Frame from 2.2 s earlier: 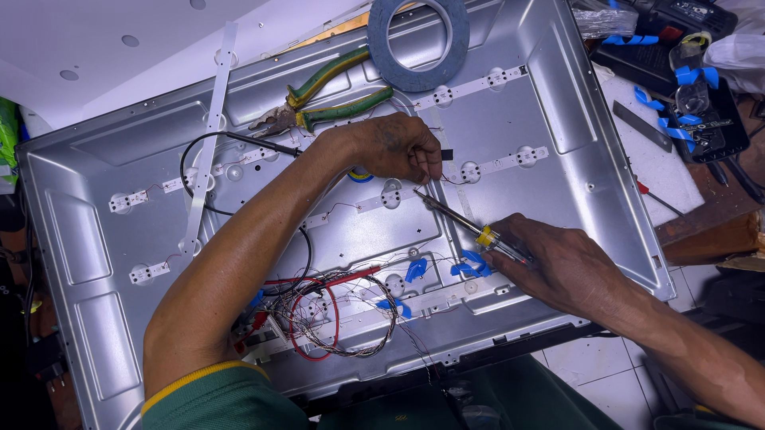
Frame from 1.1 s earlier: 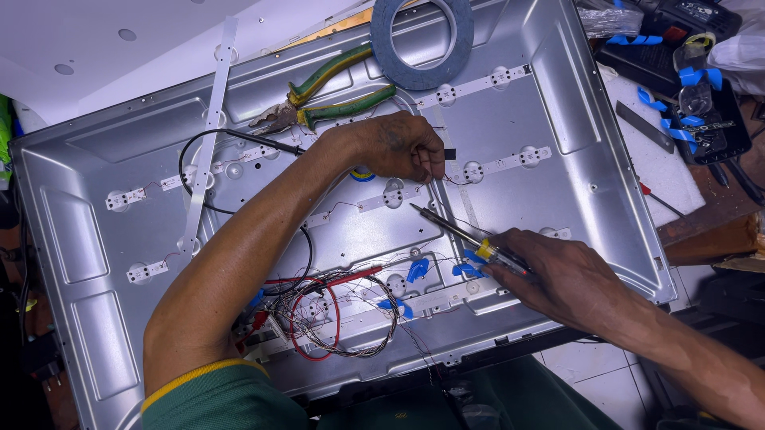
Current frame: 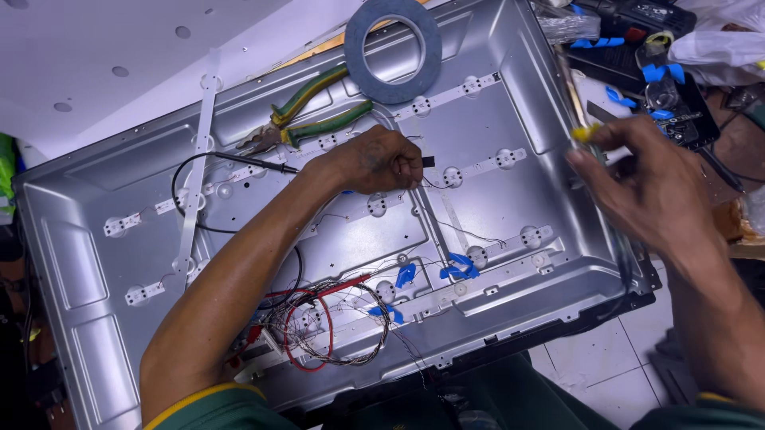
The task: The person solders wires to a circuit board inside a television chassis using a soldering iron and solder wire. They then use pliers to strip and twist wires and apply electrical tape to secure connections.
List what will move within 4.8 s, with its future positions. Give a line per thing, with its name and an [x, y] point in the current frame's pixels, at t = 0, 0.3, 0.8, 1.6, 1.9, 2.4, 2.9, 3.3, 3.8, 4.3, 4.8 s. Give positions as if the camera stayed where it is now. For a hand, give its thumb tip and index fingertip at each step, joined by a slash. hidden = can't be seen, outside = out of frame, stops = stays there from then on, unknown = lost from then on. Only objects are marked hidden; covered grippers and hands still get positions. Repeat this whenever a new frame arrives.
soldering iron with yellow collar: [588, 146] [520, 88] [519, 59] [518, 80] [511, 74] stops
small blue and yellow solder spool: [342, 188] [342, 188] [342, 188] [342, 188] [342, 188] [342, 188] [342, 188] [342, 188] [342, 188] [343, 186] [138, 265]
left hand: [399, 175]/[415, 184] [407, 189]/[410, 175] [407, 185]/[408, 183] [352, 228]/[347, 215] [328, 250]/[321, 238] [315, 245]/[315, 234] [315, 243]/[315, 230] [314, 241]/[316, 229] [319, 246]/[319, 232] [345, 205]/[347, 170] [154, 265]/[132, 243]
right hand: [579, 161]/[600, 140] [512, 110]/[521, 90] [504, 82]/[513, 59] [510, 106]/[506, 79] [447, 202]/[434, 174] [415, 231]/[402, 210] [423, 189]/[417, 175] [419, 197]/[415, 186] [428, 190]/[422, 174] [424, 147]/[408, 107] [405, 129]/[392, 86]

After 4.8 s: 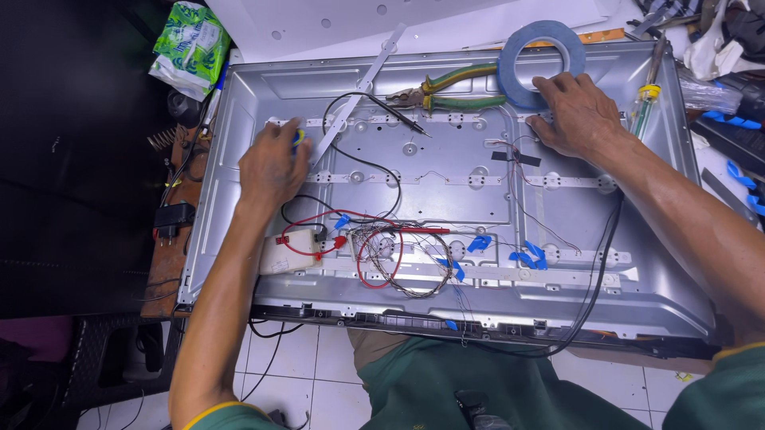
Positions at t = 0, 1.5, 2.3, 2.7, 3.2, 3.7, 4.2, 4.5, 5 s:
small blue and yellow solder spool: [298, 139] hidden [256, 214] stops
large blue tape roll: [541, 64] [431, 164] [317, 161] [303, 148] [296, 117] stops
loose white LED strip: [353, 103] [337, 82] [196, 126] [181, 156] [217, 183] [225, 205] [229, 220] stops
black test probe: [403, 117] [403, 117] [403, 117] [403, 117] [403, 117] [403, 117] [403, 117] [258, 173] [178, 160]
left hand: [308, 142]/[300, 123] [299, 131]/[302, 127] [182, 195]/[186, 185] [178, 232]/[162, 204] [206, 251]/[187, 218] [220, 261]/[196, 229] [240, 222]/[237, 200] [246, 203]/[239, 201] [226, 206]/[193, 180]
right hand: [532, 120]/[536, 84] [436, 206]/[429, 189] [326, 192]/[321, 181] [314, 175]/[309, 167] [294, 151]/[280, 143] [269, 173]/[268, 164] [328, 131]/[334, 121] [470, 174]/[469, 161] [568, 224]/[567, 204]

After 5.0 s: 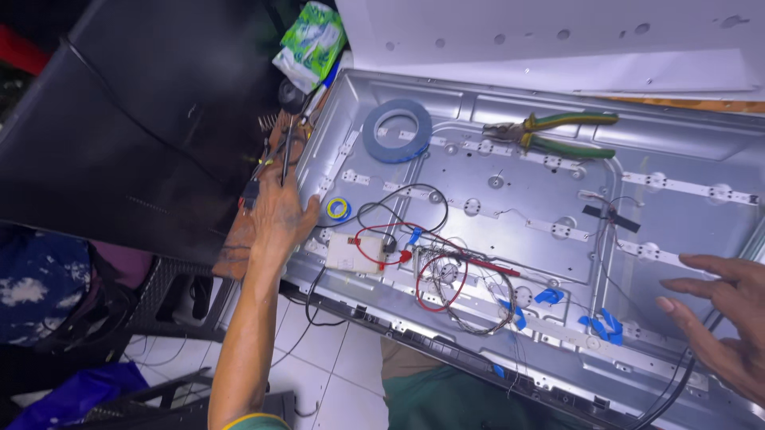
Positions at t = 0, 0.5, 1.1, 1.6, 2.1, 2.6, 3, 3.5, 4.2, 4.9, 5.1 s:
left hand: [314, 198]/[293, 169] [414, 239]/[401, 192] [489, 317]/[490, 283] [492, 330]/[493, 291] [499, 341]/[508, 304] [497, 327]/[501, 297] [498, 329]/[496, 295] [491, 327]/[487, 292] [488, 327]/[481, 293] [492, 327]/[489, 291] [492, 327]/[489, 290]
right hand: [667, 306]/[670, 283] [686, 316]/[690, 297] [622, 352]/[624, 339] [561, 359]/[562, 350] [601, 397]/[607, 390] [616, 340]/[624, 305] [567, 199]/[584, 173] [565, 193]/[578, 161] [564, 197]/[581, 156] [565, 154]/[572, 146] [563, 148]/[570, 144]

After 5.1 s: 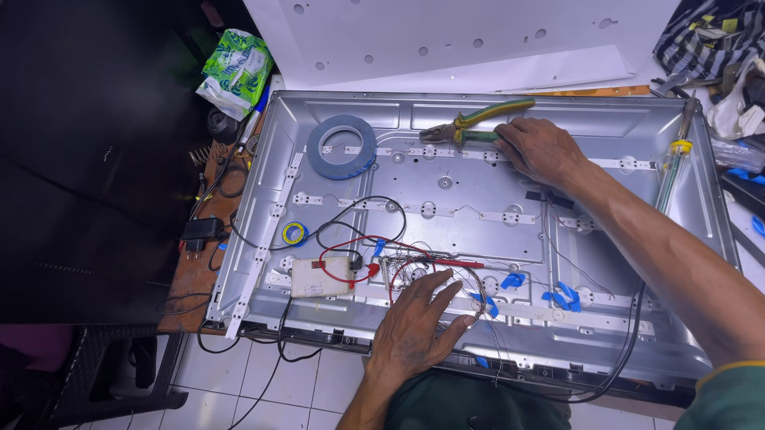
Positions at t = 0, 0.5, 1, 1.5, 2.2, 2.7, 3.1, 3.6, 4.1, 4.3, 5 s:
large blue tape roll: [342, 147] [342, 147] [342, 147] [309, 161] [296, 221] stops
green and yellow pliers: [476, 129] [414, 182] [448, 147] [413, 189] [396, 198] [400, 200] [401, 202] [401, 202] [401, 202] [401, 202] [408, 199]
left hand: [470, 319]/[460, 284] [465, 324]/[458, 295] [354, 188]/[345, 161] [328, 189]/[319, 172] [329, 197]/[322, 168] [330, 187]/[330, 159] [345, 165]/[345, 139] [350, 159]/[348, 139] [448, 288]/[431, 280] [482, 346]/[470, 337] [421, 194]/[425, 183]
right hand: [498, 143]/[503, 139] [438, 202]/[438, 189] [466, 170]/[466, 160] [435, 209]/[433, 200] [418, 217]/[418, 207] [434, 229]/[431, 211] [481, 247]/[474, 219] [548, 285]/[548, 247] [650, 320]/[663, 286] [648, 328]/[658, 299] [611, 332]/[618, 303]

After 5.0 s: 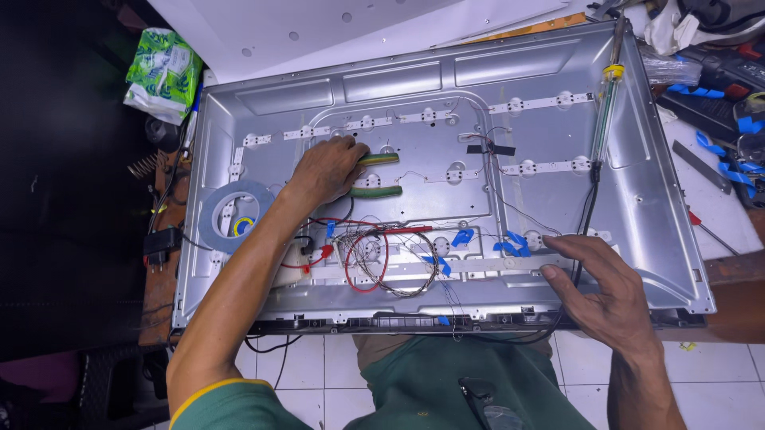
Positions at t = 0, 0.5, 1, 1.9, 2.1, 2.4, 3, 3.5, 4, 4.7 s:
green and yellow pliers: [351, 176] [312, 100] [311, 86] [313, 100] stops
left hand: [362, 168]/[364, 156] [315, 92]/[318, 80] [300, 80]/[318, 63] [387, 157]/[379, 141] [389, 159]/[380, 147] [387, 155]/[379, 145] [381, 147]/[386, 148] [342, 39]/[340, 4] [396, 269]/[401, 245] [400, 278]/[398, 259]
right hand: [547, 271]/[550, 242] [564, 266]/[568, 238] [570, 272]/[573, 243] [525, 276]/[522, 247] [515, 277]/[510, 244] [521, 276]/[517, 248] [524, 278]/[520, 248] [531, 286]/[526, 254] [502, 289]/[496, 257] [482, 288]/[478, 258]

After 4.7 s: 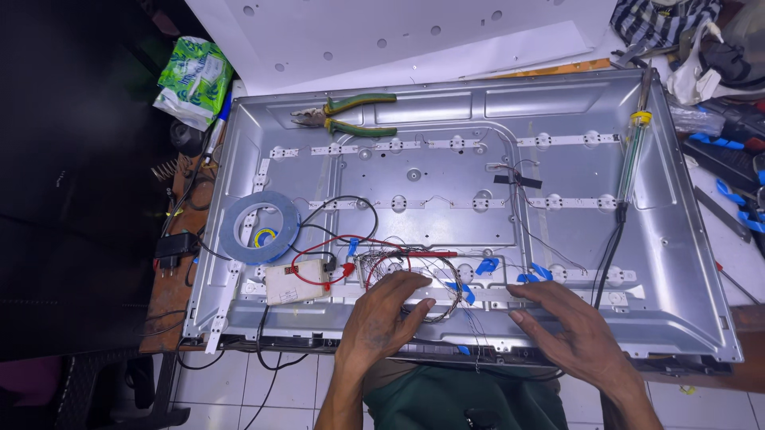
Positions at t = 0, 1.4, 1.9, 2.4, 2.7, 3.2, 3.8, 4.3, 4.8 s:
left hand: [431, 302]/[429, 282] [427, 305]/[425, 283] [426, 304]/[424, 284] [427, 305]/[424, 284] [428, 308]/[426, 285] [432, 309]/[430, 289] [433, 293]/[427, 278] [412, 311]/[406, 288] [311, 319]/[284, 263]
right hand: [515, 319]/[511, 287] [492, 331]/[484, 299] [492, 328]/[484, 298] [493, 326]/[486, 295] [496, 321]/[488, 291] [495, 324]/[488, 294] [496, 344]/[484, 317] [495, 330]/[492, 303] [483, 336]/[479, 308]

